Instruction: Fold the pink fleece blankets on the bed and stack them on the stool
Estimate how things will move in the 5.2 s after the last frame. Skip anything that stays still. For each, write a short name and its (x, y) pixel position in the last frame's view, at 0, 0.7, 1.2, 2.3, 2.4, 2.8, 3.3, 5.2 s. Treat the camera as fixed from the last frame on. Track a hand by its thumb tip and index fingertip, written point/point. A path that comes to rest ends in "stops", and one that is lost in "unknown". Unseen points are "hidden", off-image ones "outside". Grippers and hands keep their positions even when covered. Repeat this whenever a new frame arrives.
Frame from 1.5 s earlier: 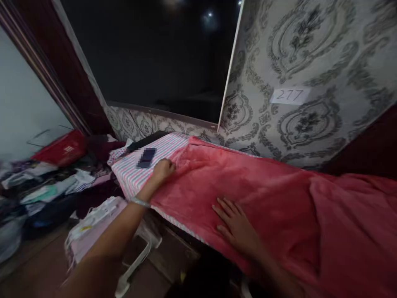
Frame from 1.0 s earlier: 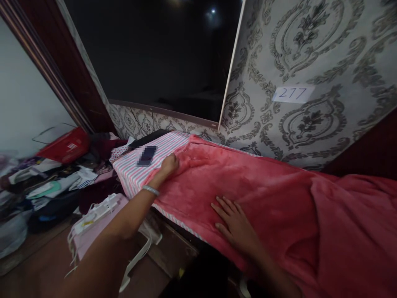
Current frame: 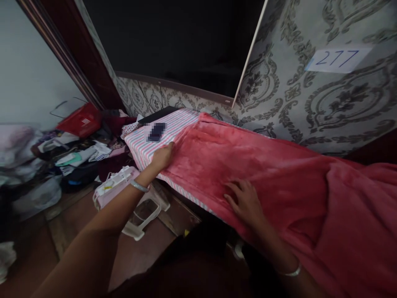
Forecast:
pink fleece blanket: (292, 186) (292, 191) (293, 191) (278, 182) (276, 183) (281, 186) (281, 179) (282, 178)
left hand: (172, 151)/(172, 144) (167, 155)/(168, 146) (174, 152)/(178, 139) (198, 123)/(194, 125) (197, 119)/(194, 122) (197, 118)/(196, 117) (204, 132)/(204, 125) unknown
right hand: (227, 194)/(224, 186) (228, 197)/(222, 196) (203, 186)/(197, 172) (186, 182)/(182, 169) (186, 181)/(182, 168) (186, 180)/(183, 167) (186, 183)/(182, 168) outside

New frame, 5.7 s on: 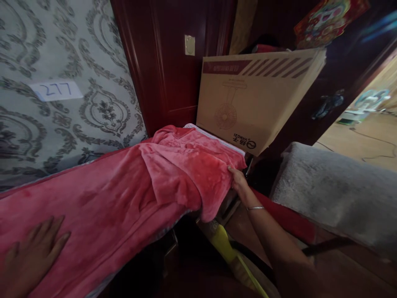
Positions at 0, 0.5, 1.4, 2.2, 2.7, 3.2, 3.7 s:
pink fleece blanket: (127, 190) (115, 197) (113, 204) (107, 208) (111, 210) (106, 218) (106, 223)
right hand: (227, 165)/(227, 169) (186, 162)/(187, 166) (166, 163)/(161, 168) (171, 180)/(168, 182) (193, 171)/(180, 165) (205, 110)/(202, 115) (157, 220)/(152, 221)

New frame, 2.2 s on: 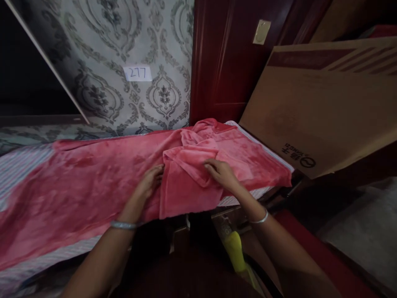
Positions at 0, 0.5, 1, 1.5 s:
pink fleece blanket: (152, 170) (153, 173) (151, 176) (150, 180)
left hand: (164, 166)/(165, 165) (171, 204)/(164, 184) (174, 203)/(167, 186) (175, 197)/(168, 183)
right hand: (205, 165)/(201, 167) (227, 165)/(215, 155) (264, 102)/(258, 108) (186, 195)/(182, 193)

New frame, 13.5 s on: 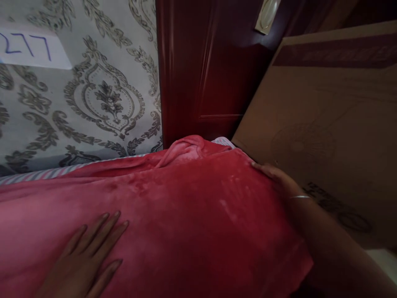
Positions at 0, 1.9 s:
pink fleece blanket: (143, 219) (110, 246)
left hand: (115, 261)/(124, 226) (117, 285)/(124, 236)
right hand: (252, 164)/(252, 170) (169, 221)/(169, 208)

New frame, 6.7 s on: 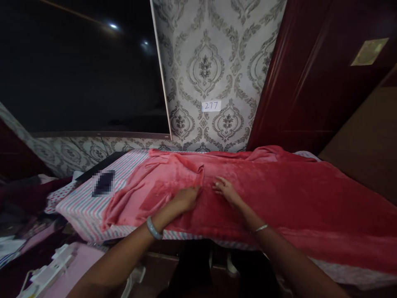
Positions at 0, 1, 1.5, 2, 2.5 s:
left hand: (193, 198)/(201, 192) (191, 209)/(199, 204) (225, 223)/(232, 220) (185, 170)/(187, 166) (187, 163)/(185, 157)
right hand: (214, 183)/(212, 177) (200, 170)/(197, 166) (212, 160)/(211, 160) (208, 160)/(212, 156) (215, 162)/(216, 157)

